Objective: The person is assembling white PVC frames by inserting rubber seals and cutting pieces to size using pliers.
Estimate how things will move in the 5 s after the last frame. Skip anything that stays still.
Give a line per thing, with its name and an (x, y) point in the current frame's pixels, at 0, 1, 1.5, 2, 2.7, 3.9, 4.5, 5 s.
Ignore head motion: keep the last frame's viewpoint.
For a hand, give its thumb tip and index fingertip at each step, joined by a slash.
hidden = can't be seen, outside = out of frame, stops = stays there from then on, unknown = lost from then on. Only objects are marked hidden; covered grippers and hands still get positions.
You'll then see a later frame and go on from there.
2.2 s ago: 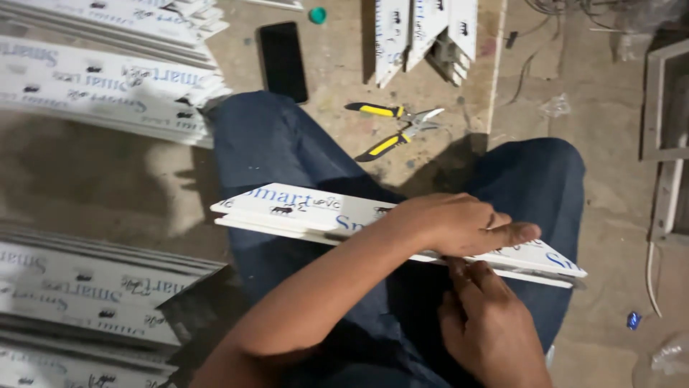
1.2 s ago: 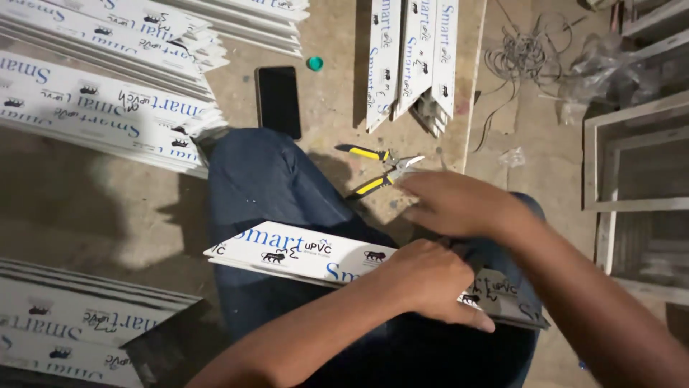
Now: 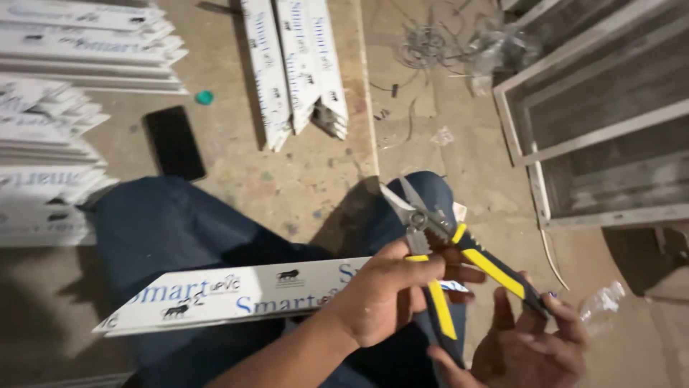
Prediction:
yellow and black cutting pliers: (447, 257) (521, 329) (492, 377) (486, 363) (485, 348) (484, 342) (483, 344) (493, 346)
grey seal strip: hidden hidden hidden hidden (473, 283) (474, 280) (471, 279) (493, 269)
left hand: (439, 281)/(466, 242) (522, 276)/(517, 285) (476, 287)/(458, 285) (475, 287)/(477, 278) (482, 287)/(489, 275) (487, 282)/(494, 272) (487, 278)/(493, 269) (484, 286)/(509, 269)
right hand: (451, 359)/(526, 318) outside/(468, 309) outside (490, 374)/(481, 386) (483, 354)/(486, 363) (478, 347)/(472, 367) (472, 352)/(477, 356) (480, 360)/(500, 351)

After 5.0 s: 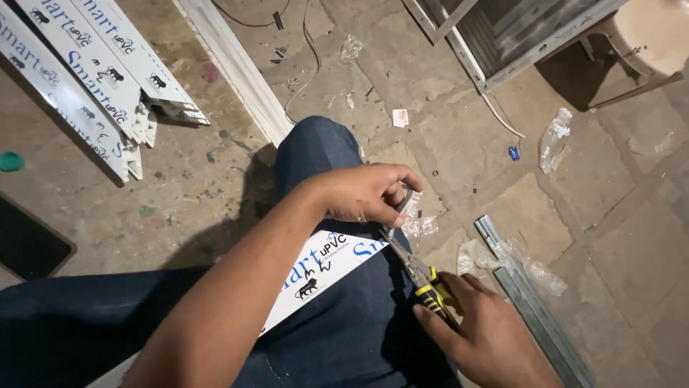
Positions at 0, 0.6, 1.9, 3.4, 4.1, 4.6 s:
white mitred PVC profile: (221, 327) (225, 327) (211, 324) (149, 360) (152, 352) (154, 348)
yellow and black cutting pliers: (425, 287) (436, 278) (440, 279) (461, 217) (451, 201) (457, 191)
grey seal strip: (404, 203) (411, 201) (424, 201) (389, 230) (383, 219) (410, 204)
left hand: (399, 227)/(421, 192) (406, 228)/(427, 192) (411, 227)/(430, 189) (316, 317)/(303, 275) (228, 336)/(220, 325) (230, 333)/(223, 323)
right hand: (416, 308)/(439, 281) (428, 309)/(456, 264) (438, 288)/(453, 314) (478, 280)/(410, 220) (465, 225)/(410, 194) (464, 187)/(447, 189)

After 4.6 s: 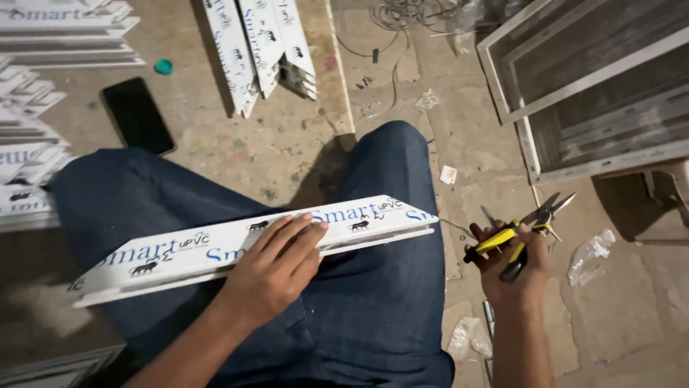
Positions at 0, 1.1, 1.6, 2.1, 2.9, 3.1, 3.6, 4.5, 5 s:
white mitred PVC profile: (261, 246) (265, 248) (260, 241) (107, 92) (257, 273) stops
yellow and black cutting pliers: (519, 232) (499, 225) (498, 215) (558, 223) (526, 226) (523, 242) (505, 230) (492, 202) (384, 172)
grey seal strip: (472, 231) (463, 216) (461, 209) (489, 228) (450, 218) (447, 237) (433, 227) (395, 220) (351, 172)
left hand: (315, 260)/(312, 250) (325, 258)/(314, 248) (320, 258)/(311, 238) (228, 150)/(205, 141) (347, 298)/(354, 312) (426, 236)/(422, 222) (298, 142)/(288, 130) (347, 173)/(387, 193) (347, 155)/(400, 153)
right hand: (527, 230)/(510, 228) (504, 222)/(494, 223) (500, 214)/(489, 211) (567, 225)/(535, 213) (557, 253)/(477, 213) (506, 236)/(468, 236) (486, 227)/(458, 235) (483, 227)/(450, 190) (399, 232)/(393, 188)

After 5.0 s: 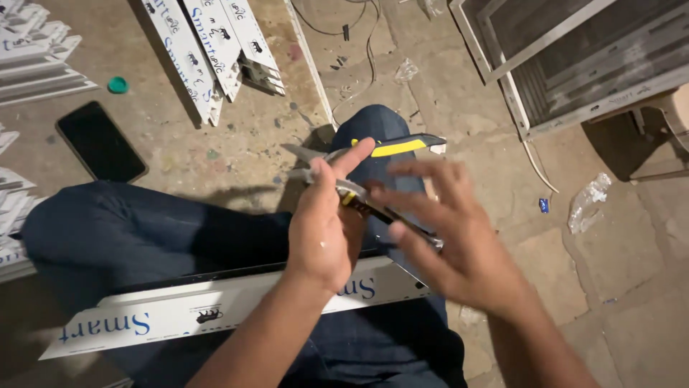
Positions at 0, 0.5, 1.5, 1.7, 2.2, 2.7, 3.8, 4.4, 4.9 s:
white mitred PVC profile: (242, 305) (242, 305) (231, 282) (232, 280) (245, 269) (251, 262) (278, 265) (263, 266) (262, 267)
yellow and black cutting pliers: (364, 178) (370, 192) (333, 225) (333, 223) (334, 189) (345, 184) (353, 183) (331, 201) (369, 188)
grey seal strip: (328, 181) (456, 219) (441, 265) (439, 262) (436, 211) (419, 209) hidden (407, 234) (403, 228)
left hand: (322, 163)/(381, 152) (364, 204)/(393, 165) (355, 298)/(338, 254) (356, 299)/(337, 255) (366, 266)/(337, 231) (375, 246)/(340, 218) (375, 197)/(343, 212) (364, 239)/(351, 232) (366, 239)/(355, 233)
right hand: (388, 242)/(375, 196) (450, 238)/(462, 224) (448, 264)/(445, 267) (444, 265)/(440, 268) (446, 224)/(446, 210) (410, 259)/(388, 222) (325, 329)/(302, 273) (311, 321)/(289, 263) (316, 319)/(291, 261)

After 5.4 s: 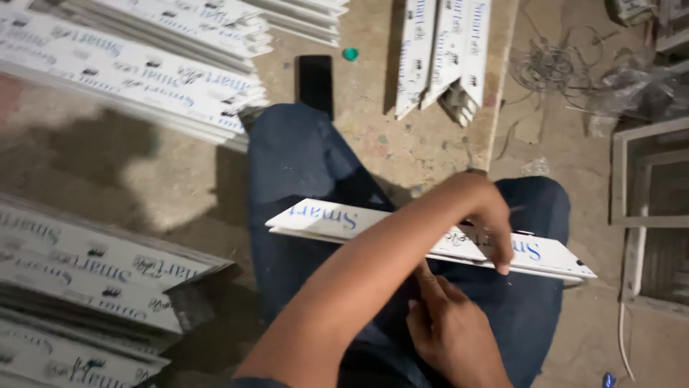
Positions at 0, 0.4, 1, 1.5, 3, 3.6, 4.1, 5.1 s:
white mitred PVC profile: (431, 238) (408, 239) (375, 247) (377, 249) (400, 242) (403, 228) (431, 226) (424, 229)
yellow and black cutting pliers: (585, 231) (650, 238) (566, 364) (567, 356) (615, 307) (642, 364) (613, 317) hidden
grey seal strip: (565, 280) (563, 283) (561, 286) (560, 288) (569, 282) (564, 336) (554, 315) hidden
left hand: (495, 272)/(479, 259) outside/(655, 227) (574, 283)/(551, 278) (558, 301)/(557, 296) (423, 270)/(448, 253) (433, 248)/(430, 236) (437, 245)/(431, 231) (417, 240)/(421, 219)
right hand: (415, 309)/(420, 259) (587, 309)/(682, 275) outside/(557, 369) (581, 381)/(549, 375) (653, 365)/(583, 289) outside/(612, 346) (602, 313)/(570, 302) unknown

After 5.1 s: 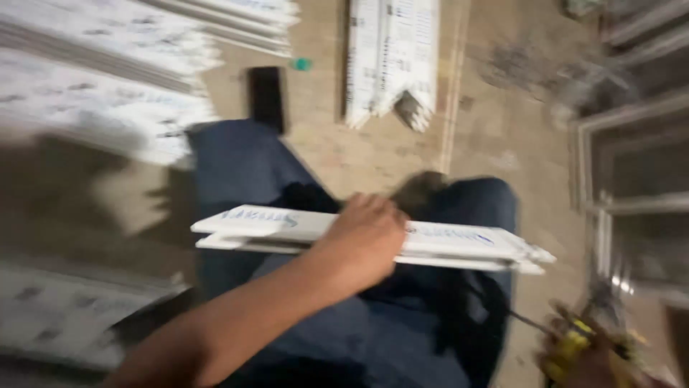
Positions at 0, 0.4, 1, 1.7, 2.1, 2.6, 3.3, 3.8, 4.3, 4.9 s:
white mitred PVC profile: (371, 237) outside outside hidden hidden (77, 236) (77, 236) (77, 236) (77, 236) hidden
yellow and black cutting pliers: hidden hidden hidden (417, 203) (426, 203) (627, 325) (554, 329) (437, 335) (380, 360) (380, 360)
white mitred PVC profile: (364, 54) (364, 54) (364, 54) (359, 63) (348, 56) (362, 233) (344, 270) (346, 269) (346, 269) (334, 261)
grey seal strip: hidden hidden hidden (400, 200) (470, 250) (549, 307) (515, 317) (478, 284) (478, 255) (541, 323)
left hand: (374, 248)/(377, 226) (65, 213)/(74, 158) (135, 216)/(125, 210) (362, 84)/(351, 92) (349, 75)/(336, 78) (396, 260)/(396, 245) (369, 292)/(383, 294) (437, 294)/(430, 290) (445, 228)/(443, 247) (433, 306)/(472, 235)

